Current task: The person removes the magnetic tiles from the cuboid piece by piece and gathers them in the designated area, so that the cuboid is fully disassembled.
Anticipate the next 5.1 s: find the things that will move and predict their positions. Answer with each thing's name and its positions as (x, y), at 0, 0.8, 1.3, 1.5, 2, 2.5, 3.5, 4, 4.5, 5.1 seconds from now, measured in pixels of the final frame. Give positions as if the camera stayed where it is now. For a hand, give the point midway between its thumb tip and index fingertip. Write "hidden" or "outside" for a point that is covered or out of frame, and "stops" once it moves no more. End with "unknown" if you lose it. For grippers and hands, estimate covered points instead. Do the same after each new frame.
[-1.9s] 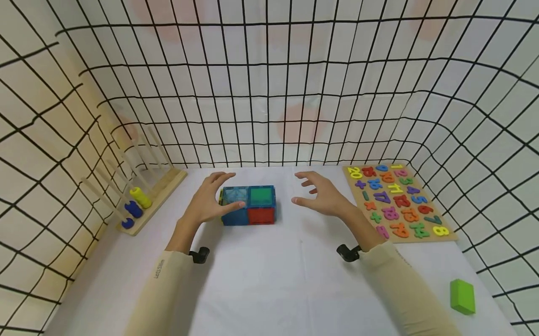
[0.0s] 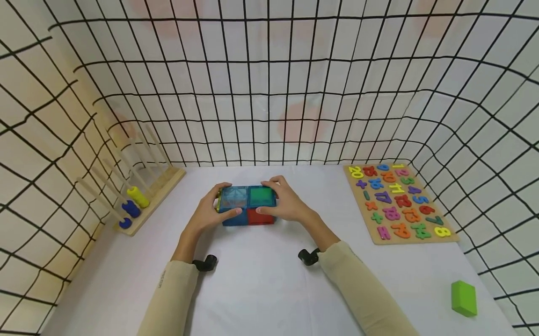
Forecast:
magnetic tile cuboid: (242, 205) (241, 206) (237, 207) (233, 209) (229, 214) stops
blue square magnetic tile: (262, 196) (263, 197) (269, 192) (275, 190) (282, 186) (280, 186) stops
red square magnetic tile: (261, 217) (261, 217) (257, 218) (253, 220) (249, 224) stops
left hand: (240, 196) (240, 196) (236, 198) (232, 200) (227, 204) stops
right hand: (263, 196) (263, 197) (271, 193) (276, 191) (283, 187) (281, 188) (279, 186) (287, 187) unknown

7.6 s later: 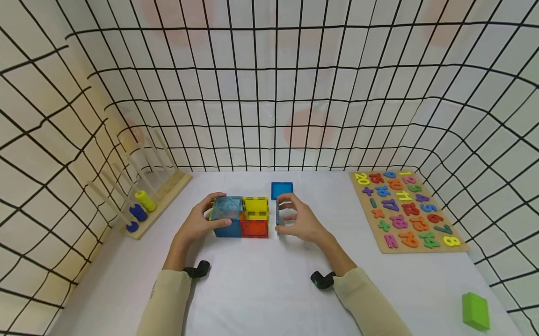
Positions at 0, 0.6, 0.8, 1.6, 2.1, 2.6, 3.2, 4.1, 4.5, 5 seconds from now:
light blue patterned magnetic tile: (278, 215) (289, 209) (296, 204) (309, 190) stops
right hand: (280, 213) (288, 208) (293, 202) (307, 192) (308, 190) (307, 191) (308, 190) (292, 206) (279, 214) (269, 219)

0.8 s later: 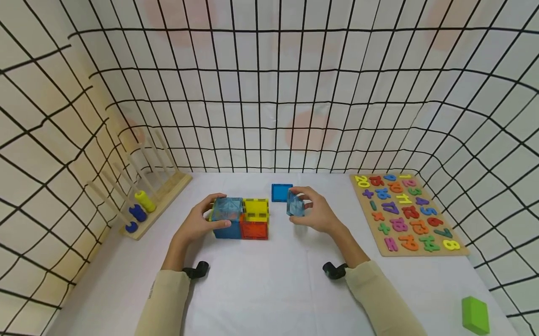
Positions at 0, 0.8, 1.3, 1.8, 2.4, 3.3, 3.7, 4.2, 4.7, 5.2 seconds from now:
light blue patterned magnetic tile: (296, 205) (310, 192) stops
right hand: (293, 204) (307, 194) (308, 192) (307, 193) (308, 192) (292, 208) (279, 216) (268, 221) (260, 223) (250, 226)

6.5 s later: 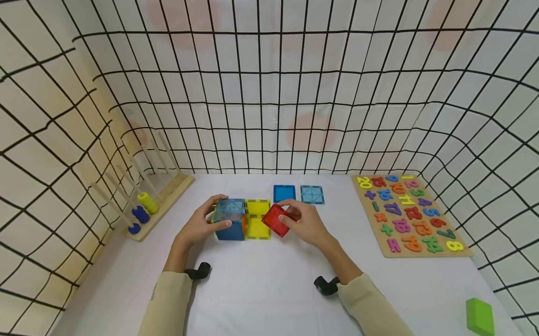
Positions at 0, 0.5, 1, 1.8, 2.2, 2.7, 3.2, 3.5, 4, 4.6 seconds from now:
red square magnetic tile: (278, 220) (298, 209) (321, 200) (342, 190) (342, 194) stops
right hand: (282, 212) (306, 200) (331, 190) (352, 183) (352, 187) (351, 193) (348, 196) (346, 195) (326, 198) (289, 206)

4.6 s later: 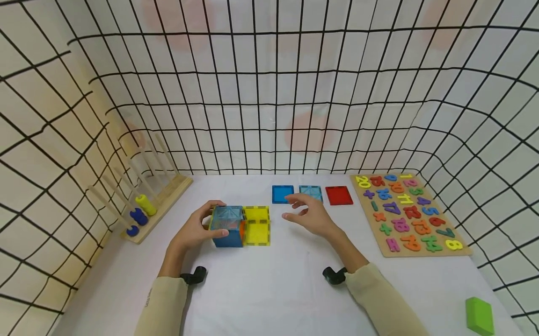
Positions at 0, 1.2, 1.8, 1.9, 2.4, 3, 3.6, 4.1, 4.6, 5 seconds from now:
yellow square magnetic tile: (256, 214) (257, 216) (257, 215) (258, 214) (267, 208) (279, 212) (287, 216) (284, 217) stops
right hand: (287, 206) (258, 210) (255, 211) (256, 210) (272, 203) (287, 203) (295, 206) (292, 210) stops

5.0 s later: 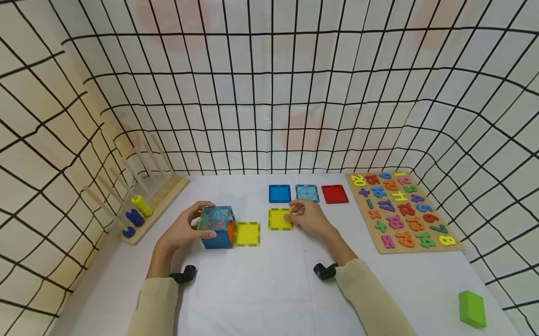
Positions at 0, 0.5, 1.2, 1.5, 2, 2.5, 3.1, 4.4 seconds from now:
yellow square magnetic tile: (247, 234) (247, 234) (247, 234) (247, 234) (247, 233) (246, 234) (247, 237) (298, 215)
right hand: (290, 211) (285, 212) (257, 229) (253, 230) (249, 232) (249, 235) (250, 237) (299, 215)

